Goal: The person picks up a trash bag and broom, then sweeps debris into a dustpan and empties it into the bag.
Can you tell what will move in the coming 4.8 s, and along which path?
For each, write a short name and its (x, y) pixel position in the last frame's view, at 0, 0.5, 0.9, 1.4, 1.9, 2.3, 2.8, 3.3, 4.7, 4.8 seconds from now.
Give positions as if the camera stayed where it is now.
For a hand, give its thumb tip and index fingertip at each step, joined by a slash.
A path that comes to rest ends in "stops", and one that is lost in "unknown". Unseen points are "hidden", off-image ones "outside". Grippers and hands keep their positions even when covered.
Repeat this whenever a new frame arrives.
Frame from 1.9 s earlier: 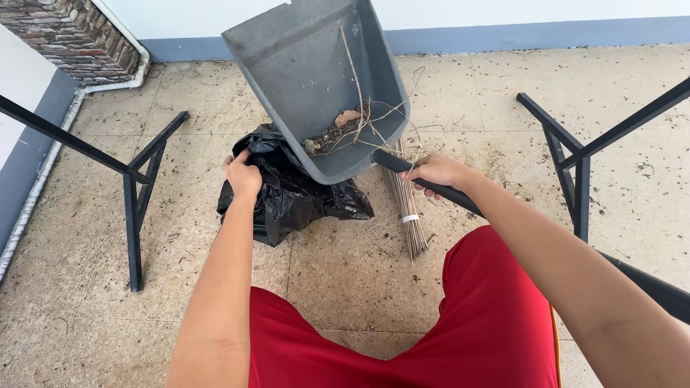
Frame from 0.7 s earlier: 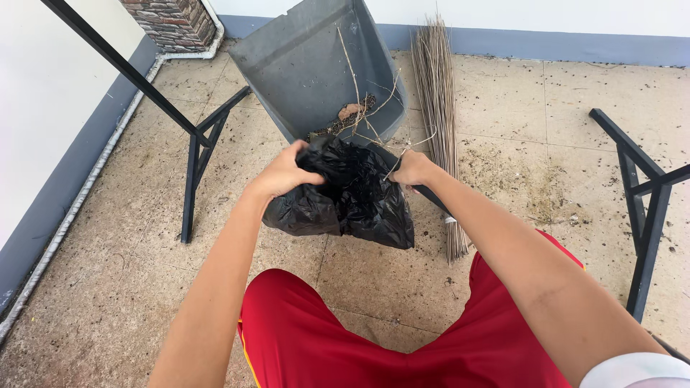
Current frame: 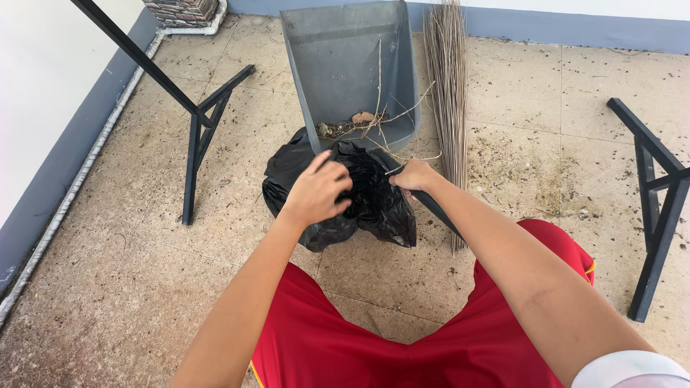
gray long-handled dustpan: (350, 75) (374, 70) (387, 70) (412, 67) (354, 58) (311, 65) (362, 56) (407, 55) (432, 73) (433, 74)
black plastic trash bag: (350, 196) (334, 189) (338, 187) (339, 185) (356, 187) (363, 186) (347, 177) (355, 175) (333, 173) (334, 167)
thin dry twigs: (379, 116) (399, 98) (410, 98) (432, 95) (385, 82) (363, 90) (402, 90) (450, 89) (466, 106) (467, 108)
left hand: (351, 202)/(348, 186) (316, 255)/(311, 226) (300, 202)/(310, 192) (299, 218)/(288, 214) (365, 160)/(362, 144) (343, 176)/(342, 157) (368, 179)/(389, 166) (324, 124)/(300, 110) (362, 215)/(355, 190) (353, 192)/(346, 178)
right hand: (391, 182)/(404, 193) (409, 166)/(419, 174) (417, 167)/(426, 173) (437, 162)/(449, 169) (391, 170)/(418, 164) (402, 155)/(414, 162) (405, 172)/(426, 170) (454, 149)/(477, 167) (465, 162)/(482, 182) (466, 162)/(483, 183)

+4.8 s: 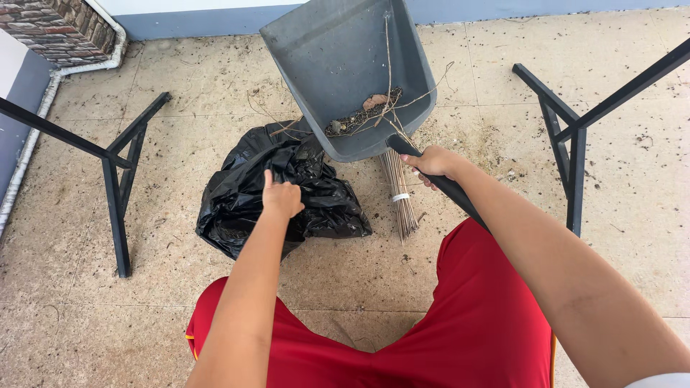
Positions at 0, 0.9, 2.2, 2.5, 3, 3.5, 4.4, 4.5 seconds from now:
gray long-handled dustpan: (349, 75) (310, 59) (289, 109) (308, 105) (300, 169) (299, 196) (294, 138) (289, 131)
black plastic trash bag: (275, 185) (264, 196) (261, 218) (258, 211) (245, 218) (240, 224) (223, 156) (215, 151)
thin dry twigs: (389, 103) (359, 89) (349, 129) (359, 120) (338, 155) (326, 197) (312, 156) (305, 153)
left hand: (301, 206)/(292, 193) (208, 149)/(198, 142) (197, 143)/(199, 124) (188, 162)/(193, 136) (195, 141)/(184, 113) (222, 148)/(221, 123) (281, 212)/(257, 206) (278, 218)/(245, 198)
right hand: (400, 156)/(420, 172) (375, 142)/(400, 158) (397, 171)/(415, 171) (404, 166)/(426, 168) (396, 176)/(411, 163) (379, 193)/(399, 182) (349, 167)/(376, 173) (345, 163)/(370, 175)

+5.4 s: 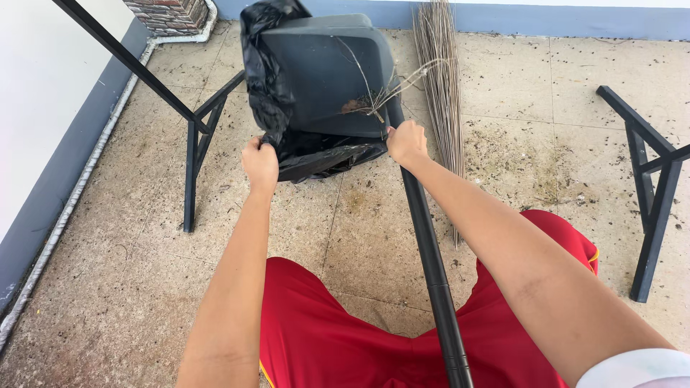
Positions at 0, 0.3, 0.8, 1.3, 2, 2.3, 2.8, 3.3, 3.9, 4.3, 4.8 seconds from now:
gray long-handled dustpan: (329, 78) (319, 85) (327, 60) (314, 61) (319, 67) (371, 16) (529, 53) (526, 95) (517, 132) (523, 136) (524, 137)
black plastic trash bag: (286, 124) (286, 129) (319, 133) (327, 136) (332, 134) (325, 112) (336, 103) (346, 130) (352, 124) (347, 128) (347, 130)
thin dry twigs: (373, 101) (358, 95) (352, 73) (388, 154) stops
left hand: (267, 143)/(273, 137) (285, 146)/(278, 142) (275, 131)/(269, 127) (325, 120)/(310, 107) (350, 120)/(343, 114) (320, 133)/(302, 132) (307, 137)/(310, 139) (334, 121)/(337, 121) (358, 114)/(362, 111) (369, 129)/(369, 125) (325, 160)/(313, 136)
right hand: (389, 130)/(401, 140) (375, 118)/(388, 126) (371, 100)/(384, 86) (366, 96)/(376, 68) (378, 99)/(389, 65) (445, 66)/(449, 61) (514, 101)/(506, 104) (519, 126)/(507, 122) (549, 132)/(536, 118) (563, 130)/(532, 134) (421, 147)/(424, 159)

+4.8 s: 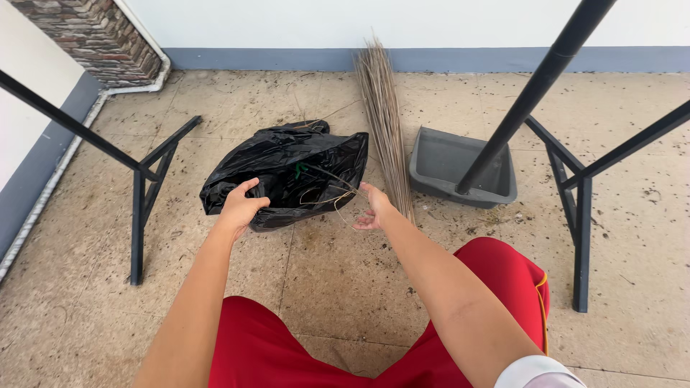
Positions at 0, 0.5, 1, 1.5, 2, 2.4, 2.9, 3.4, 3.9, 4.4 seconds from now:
black plastic trash bag: (287, 175) (277, 183) (283, 185) (290, 184) (285, 182) (279, 180) (255, 182) (265, 181) (290, 203) (290, 203)
thin dry twigs: (332, 194) (332, 194) (337, 202) (338, 200) (329, 198) (271, 199) (271, 172) (267, 210) stops
left hand: (267, 204)/(258, 181) (236, 229)/(229, 208) (274, 234)/(261, 211) (289, 240)/(278, 217) (289, 239)/(279, 219) (267, 231)/(247, 209) (235, 232)/(224, 202) (240, 217)/(213, 195) (295, 172)/(284, 147) (298, 162)/(277, 129)
right hand: (364, 184)/(371, 195) (348, 212)/(371, 197) (349, 233)/(352, 218) (350, 220)/(367, 201) (357, 216)/(364, 211) (317, 211)/(309, 203) (298, 187)/(313, 166) (319, 201)/(322, 169) (331, 154)/(334, 119) (343, 151)/(351, 104)

